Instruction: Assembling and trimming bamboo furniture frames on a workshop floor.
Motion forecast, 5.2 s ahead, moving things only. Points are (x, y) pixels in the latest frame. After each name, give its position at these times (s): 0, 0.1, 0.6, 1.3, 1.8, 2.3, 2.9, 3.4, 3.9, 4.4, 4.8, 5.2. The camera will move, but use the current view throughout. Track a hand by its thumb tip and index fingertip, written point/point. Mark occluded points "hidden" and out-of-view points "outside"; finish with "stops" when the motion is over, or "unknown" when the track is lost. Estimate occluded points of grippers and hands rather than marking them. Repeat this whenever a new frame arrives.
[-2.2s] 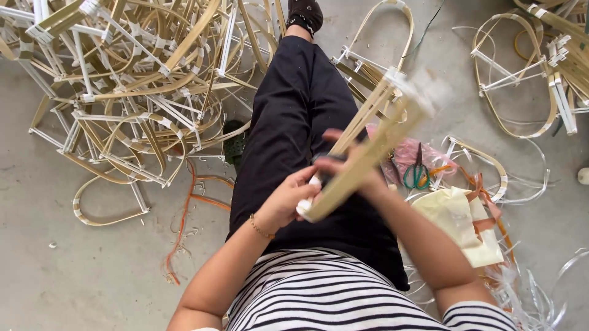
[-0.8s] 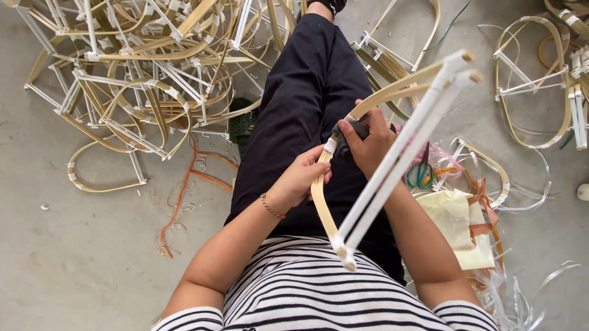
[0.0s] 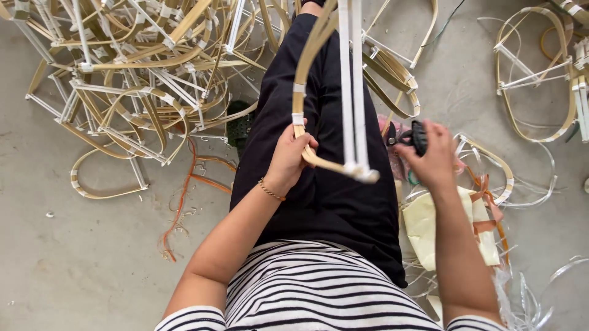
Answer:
U-shaped bamboo frame with white crossbars: (331, 92) (340, 90) (347, 162) (351, 171) (297, 205) (283, 161) (285, 171) (299, 219) (302, 232) (298, 242) (302, 242) (300, 227)
dark grey cloth: (416, 138) (415, 139) (411, 145) (411, 145) (411, 145) (417, 155) (442, 151) stops
red-handled pruning shears: (394, 140) (394, 140) (394, 140) (394, 140) (394, 140) (394, 140) (394, 140) (381, 159) (416, 174) (366, 180) (363, 180) (353, 171)
left hand: (308, 135)/(308, 121) (311, 132)/(306, 120) (306, 145)/(286, 105) (289, 136)/(298, 130) (356, 178)/(361, 175) (325, 126)/(329, 137) (325, 130)/(331, 138) (330, 147)/(336, 152) (332, 159)/(343, 147) (323, 160)/(334, 150) (322, 163)/(331, 157) (321, 155)/(328, 148)
right hand: (397, 149)/(423, 120) (366, 175)/(388, 128) (382, 169)/(372, 150) (381, 186)/(376, 166) (345, 198)/(336, 189) (421, 166)/(429, 168) (422, 162)/(425, 156) (384, 189)/(403, 145) (385, 209)/(386, 196) (374, 218)/(360, 168) (372, 215)/(358, 168) (358, 191)/(356, 168)

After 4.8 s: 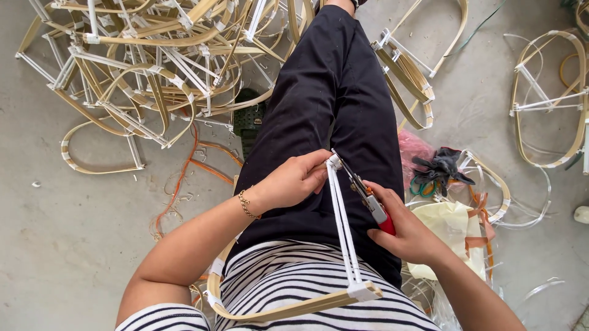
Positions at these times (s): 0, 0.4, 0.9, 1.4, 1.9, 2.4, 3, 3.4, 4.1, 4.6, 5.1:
U-shaped bamboo frame with white crossbars: (294, 253) (293, 235) hidden hidden hidden hidden hidden hidden hidden hidden hidden
red-handled pruning shears: (366, 195) (356, 182) (408, 158) (401, 158) hidden hidden hidden hidden hidden hidden hidden
U-shaped bamboo frame with white crossbars: (405, 83) (405, 83) (405, 83) (405, 83) (472, 117) (348, 172) (341, 172) (343, 173) (354, 171) (346, 172) (438, 168)
left hand: (327, 172)/(338, 167) (327, 163)/(335, 156) outside (316, 143)/(314, 113) (336, 146)/(326, 114) (304, 128)/(298, 99) (270, 128)/(280, 118) (297, 141)/(291, 112) (301, 157)/(301, 136) (302, 145)/(307, 120) (335, 212)/(334, 161)
right hand: (370, 233)/(363, 182) (359, 204)/(360, 180) (400, 181)/(420, 164) (407, 103)/(422, 90) (507, 140)/(493, 150) (383, 175)/(400, 148) (411, 175)/(411, 162) (396, 166)/(395, 152) (395, 191)/(411, 162) (400, 237)/(451, 213) (541, 203)/(553, 150)

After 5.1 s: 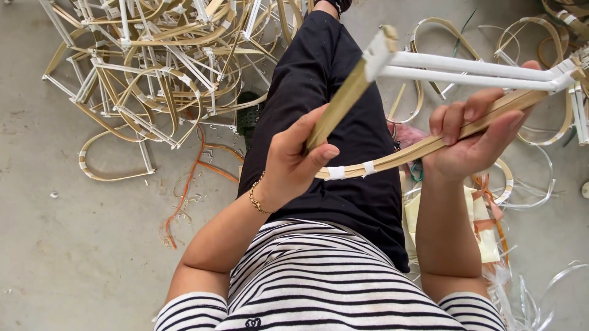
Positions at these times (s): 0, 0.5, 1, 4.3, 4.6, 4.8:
U-shaped bamboo frame with white crossbars: (428, 110) (450, 125) (348, 111) hidden hidden hidden
left hand: (337, 152)/(332, 106) (358, 175)/(348, 119) (339, 150)/(331, 150) (312, 140)/(306, 118) (311, 140)/(307, 118) (308, 138)/(303, 117)
right hand: (524, 119)/(526, 75) (534, 123)/(479, 115) (421, 105)/(401, 118) unknown

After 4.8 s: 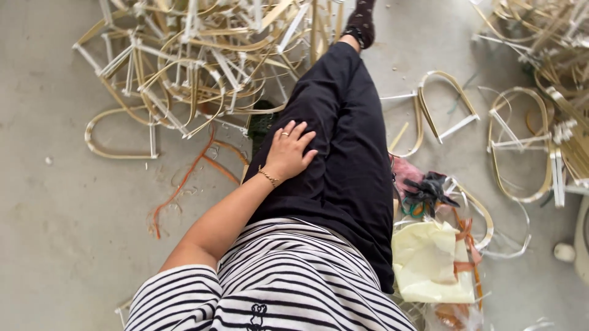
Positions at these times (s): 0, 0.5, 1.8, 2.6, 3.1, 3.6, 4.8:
green plastic strap: (465, 87) (465, 87) (465, 87) (465, 87) (465, 87) (473, 100) hidden
large bundle of bamboo frames: (548, 51) (548, 51) (548, 51) (548, 51) (548, 51) (548, 51) (524, 79)
left hand: (315, 153)/(313, 133) (313, 144)/(313, 125) (388, 204)/(398, 212) (325, 151)/(322, 121) (302, 164)/(291, 140) (311, 149)/(309, 131) unknown
right hand: outside/(561, 320) outside (388, 293)/(382, 257) (405, 163)/(402, 158) (431, 138)/(425, 139) (426, 139)/(423, 146) (455, 116)/(456, 115)

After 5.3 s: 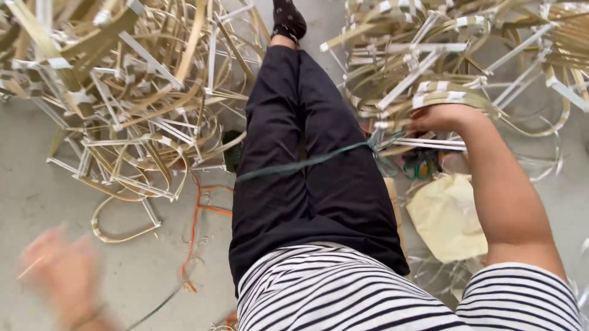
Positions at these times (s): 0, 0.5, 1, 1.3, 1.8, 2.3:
green plastic strap: (304, 164) (297, 151) (307, 178) (296, 183) (310, 199) (308, 197)
large bundle of bamboo frames: (442, 60) (357, 75) stops
left hand: (182, 223)/(175, 200) (359, 153)/(357, 146) (275, 190)/(276, 187) (270, 197)/(269, 194) (302, 204)/(305, 202) (300, 203)/(304, 196)
right hand: (407, 121)/(410, 113) (402, 118)/(396, 116) (321, 171)/(307, 162) (323, 170)/(338, 163) (332, 188)/(338, 186) (325, 199)/(322, 181)

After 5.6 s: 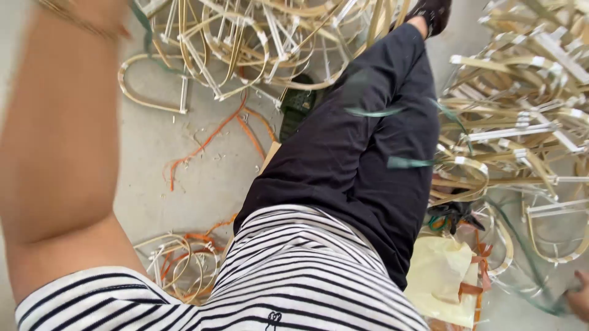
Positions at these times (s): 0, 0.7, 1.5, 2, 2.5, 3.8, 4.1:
green plastic strap: (377, 112) (194, 108) (383, 104) (353, 145) stops
small bunch of U-shaped bamboo frames: hidden hidden hidden hidden (185, 68) (212, 94) (221, 67)
small bunch of U-shaped bamboo frames: hidden hidden outside outside outside outside (254, 41)
left hand: (367, 93)/(372, 94) (406, 133)/(409, 127) (380, 96)/(377, 98) (316, 10)/outside (253, 56)/(262, 42) (190, 86)/(213, 70) (268, 88)/(279, 81)
right hand: (562, 285)/(572, 262) (426, 179)/(428, 142) outside/(588, 84) outside outside (464, 18)/outside (300, 122)/(293, 87)

